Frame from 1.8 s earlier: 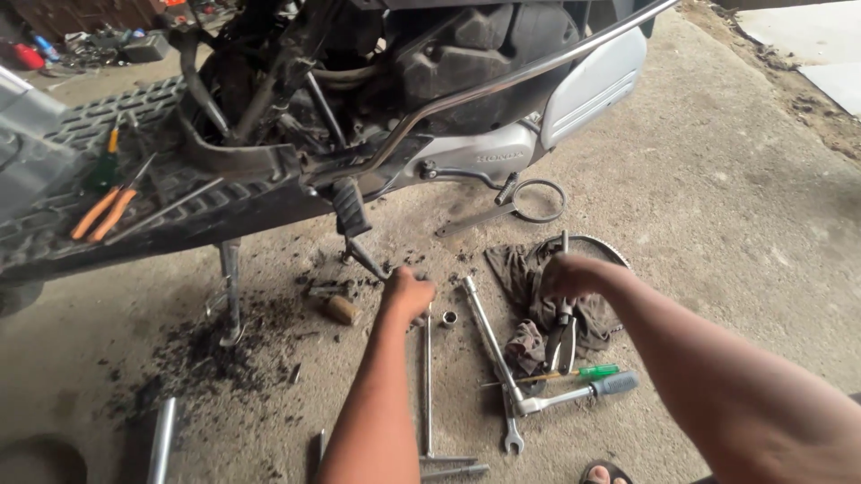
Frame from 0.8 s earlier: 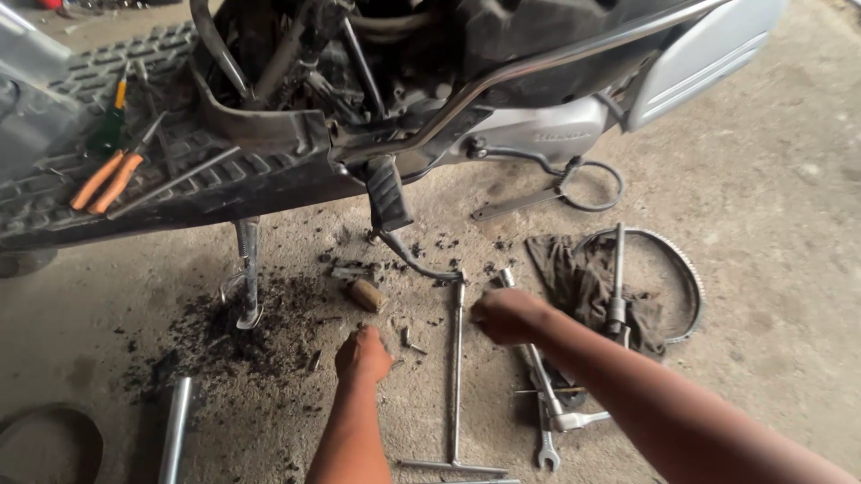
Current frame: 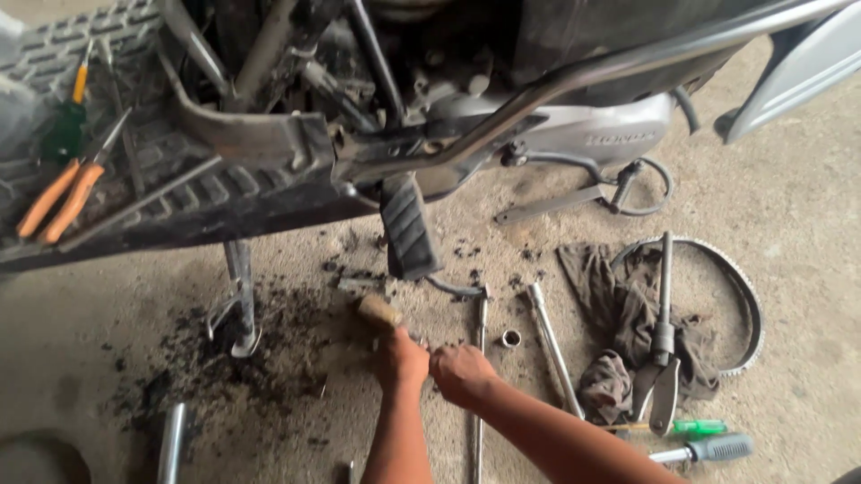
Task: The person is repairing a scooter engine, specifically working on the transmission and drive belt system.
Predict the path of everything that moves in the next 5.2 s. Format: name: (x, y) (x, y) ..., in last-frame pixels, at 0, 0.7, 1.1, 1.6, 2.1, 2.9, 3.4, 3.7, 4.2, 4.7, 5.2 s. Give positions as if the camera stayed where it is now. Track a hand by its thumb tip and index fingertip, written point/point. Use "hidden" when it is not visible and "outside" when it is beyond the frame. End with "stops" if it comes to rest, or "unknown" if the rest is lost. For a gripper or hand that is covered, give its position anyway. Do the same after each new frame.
left hand: (425, 340)/(408, 331) (458, 322)/(461, 320) (594, 259)/(589, 239) (567, 211)/(547, 201) (572, 194)/(566, 226) (570, 200)/(548, 218) (558, 215)/(540, 224) (545, 227)/(545, 225) (544, 226)/(552, 218) (571, 272)/(566, 273) (574, 298)/(567, 290)
right hand: (443, 371)/(443, 367) (522, 330)/(519, 335) (630, 257)/(623, 247) (623, 169)/(616, 166) (557, 117)/(554, 111) (561, 96)/(555, 99) (557, 97)/(554, 99) (577, 96)/(559, 96) (568, 144)/(568, 158) (584, 278)/(573, 270) (610, 304)/(584, 305)

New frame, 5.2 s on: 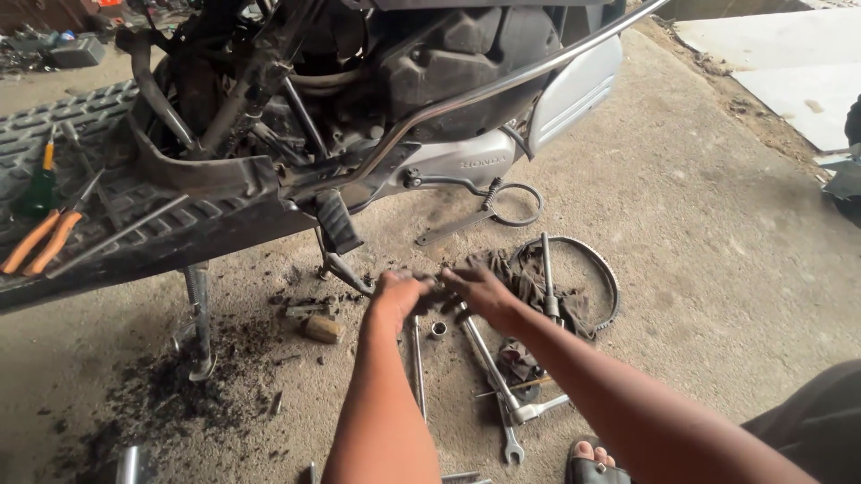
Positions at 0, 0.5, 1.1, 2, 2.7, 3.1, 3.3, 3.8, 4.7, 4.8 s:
steel T-handle socket wrench: hidden hidden outside (399, 386) (444, 375) (413, 362) (409, 349) (447, 336) (442, 344) (441, 343)
left hand: (430, 280)/(428, 278) (431, 324)/(425, 316) (377, 363)/(370, 361) (403, 377)/(396, 376) (427, 339)/(444, 352) (405, 331)/(418, 349) (402, 320)/(422, 335) (382, 311)/(391, 313) (386, 291)/(386, 288) (387, 288)/(392, 284)
right hand: (444, 275)/(435, 282) (468, 324)/(458, 324) (457, 337)/(460, 339) (474, 324)/(465, 315) (450, 354)/(445, 353) (445, 339)/(444, 339) (441, 338)/(434, 364) (459, 343)/(464, 367) (478, 359)/(494, 384) (479, 361)/(494, 385)

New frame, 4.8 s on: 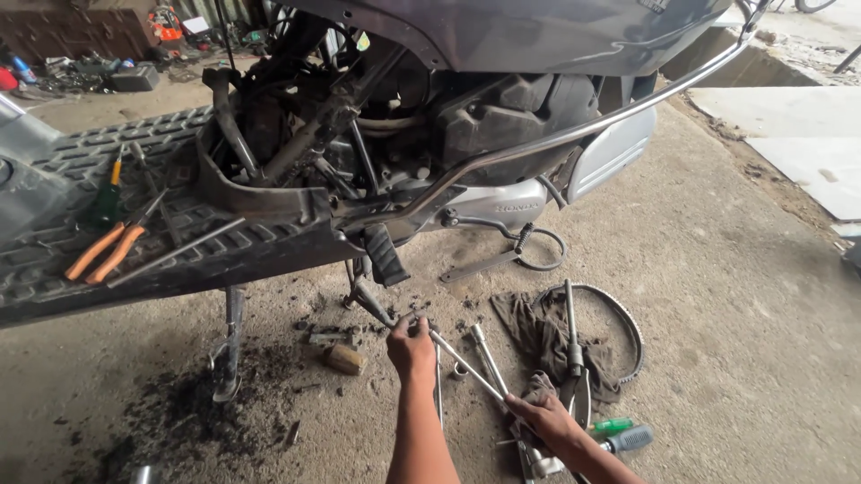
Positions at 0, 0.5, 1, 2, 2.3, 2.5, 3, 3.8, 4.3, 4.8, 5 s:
steel T-handle socket wrench: (478, 378) (491, 382) (489, 375) (494, 303) (491, 264) (496, 264) (496, 268) (497, 256) (498, 252) (491, 253) (490, 249)
left hand: (421, 318)/(426, 315) (449, 315)/(451, 317) (450, 311)/(456, 313) (435, 344)/(447, 353) (450, 364)/(443, 367) (471, 293)/(488, 310) (515, 282)/(520, 276) (510, 261)/(510, 253) (515, 257)/(512, 249) (518, 262)/(509, 254) (512, 254)/(513, 246)
right hand: (509, 401)/(525, 427) (506, 395)/(525, 423) (497, 386)/(489, 408) (485, 291)/(478, 299) (478, 237)/(471, 248) (476, 232)/(470, 242) (484, 238)/(479, 248) (484, 208)/(485, 217) (489, 198)/(493, 200) stops

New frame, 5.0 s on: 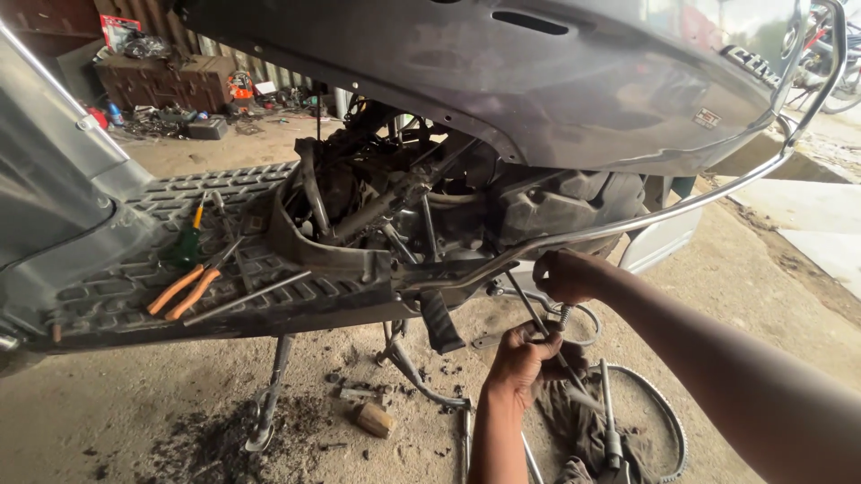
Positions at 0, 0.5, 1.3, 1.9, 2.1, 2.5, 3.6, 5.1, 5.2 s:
steel T-handle socket wrench: (545, 333) (553, 336) (552, 340) (540, 345) (525, 351) (531, 354) (555, 350) (551, 334) (553, 337)
left hand: (562, 338)/(562, 330) (568, 340)/(541, 329) (565, 338)/(543, 342) (501, 315)/(509, 336) (472, 294)/(480, 300) (474, 281)/(476, 286) (530, 291)/(531, 293) (469, 283)/(464, 287) (468, 285)/(464, 289)
right hand: (539, 283)/(535, 282) (550, 279)/(544, 280) (547, 284)/(542, 287) (521, 311)/(527, 324) (509, 313)/(518, 332) (512, 308)/(524, 330) (539, 346)/(551, 354) (544, 336)/(547, 350) (546, 329)/(549, 347)

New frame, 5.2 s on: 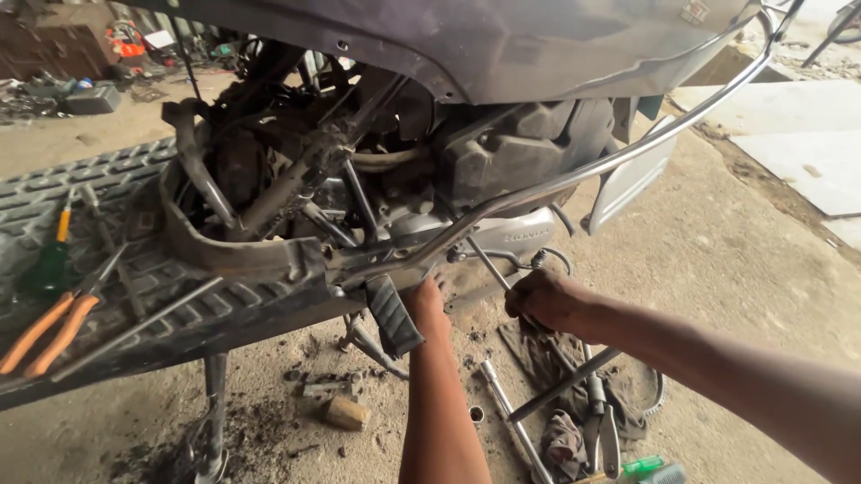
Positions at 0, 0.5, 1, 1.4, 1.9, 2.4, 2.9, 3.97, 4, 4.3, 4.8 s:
left hand: (419, 259)/(418, 263) (495, 269)/(510, 276) (438, 266)/(446, 265) (429, 268)/(407, 265) (450, 259)/(474, 280) (501, 288)/(508, 294) (505, 275)/(508, 286) (497, 264)/(502, 273) (495, 264)/(501, 271) (496, 262)/(502, 268) (540, 292)/(541, 295)
right hand: (511, 301)/(517, 322) (530, 315)/(532, 339) (526, 367)/(535, 366) (528, 367)/(527, 359) (525, 346)/(511, 355) (530, 344)/(513, 351) (545, 388)/(597, 357) (572, 367)/(556, 414) (570, 371)/(557, 419) (576, 367)/(559, 409) (596, 348)/(580, 384)

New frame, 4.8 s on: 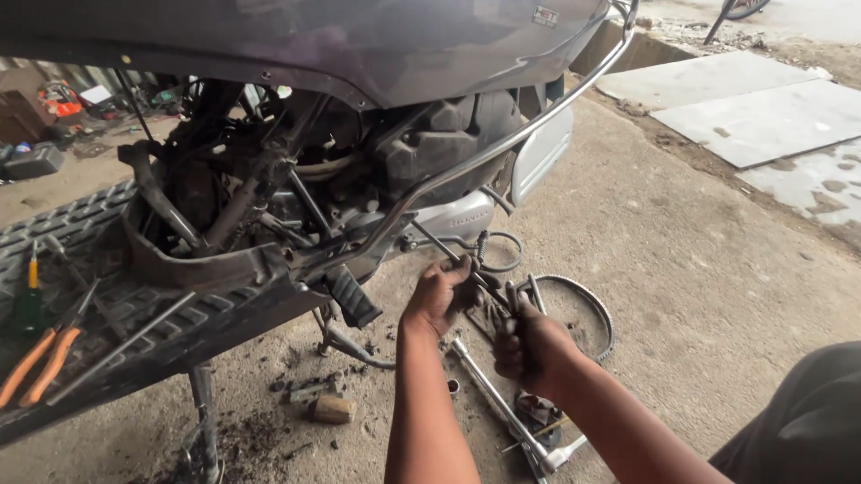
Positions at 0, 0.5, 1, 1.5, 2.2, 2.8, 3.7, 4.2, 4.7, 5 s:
left hand: (469, 258)/(474, 262) (470, 257)/(478, 262) (476, 260)/(481, 271) (469, 254)/(472, 257) (470, 258)/(470, 268) (469, 259)/(467, 269) (466, 262)/(464, 267) stops
right hand: (525, 297)/(514, 327) (508, 319)/(513, 331) (521, 294)/(508, 331) (522, 292)/(513, 330) outside (495, 317)/(513, 341) (511, 324)/(526, 342) (489, 329)/(510, 346) (516, 309)/(494, 351) (499, 337)/(521, 355)

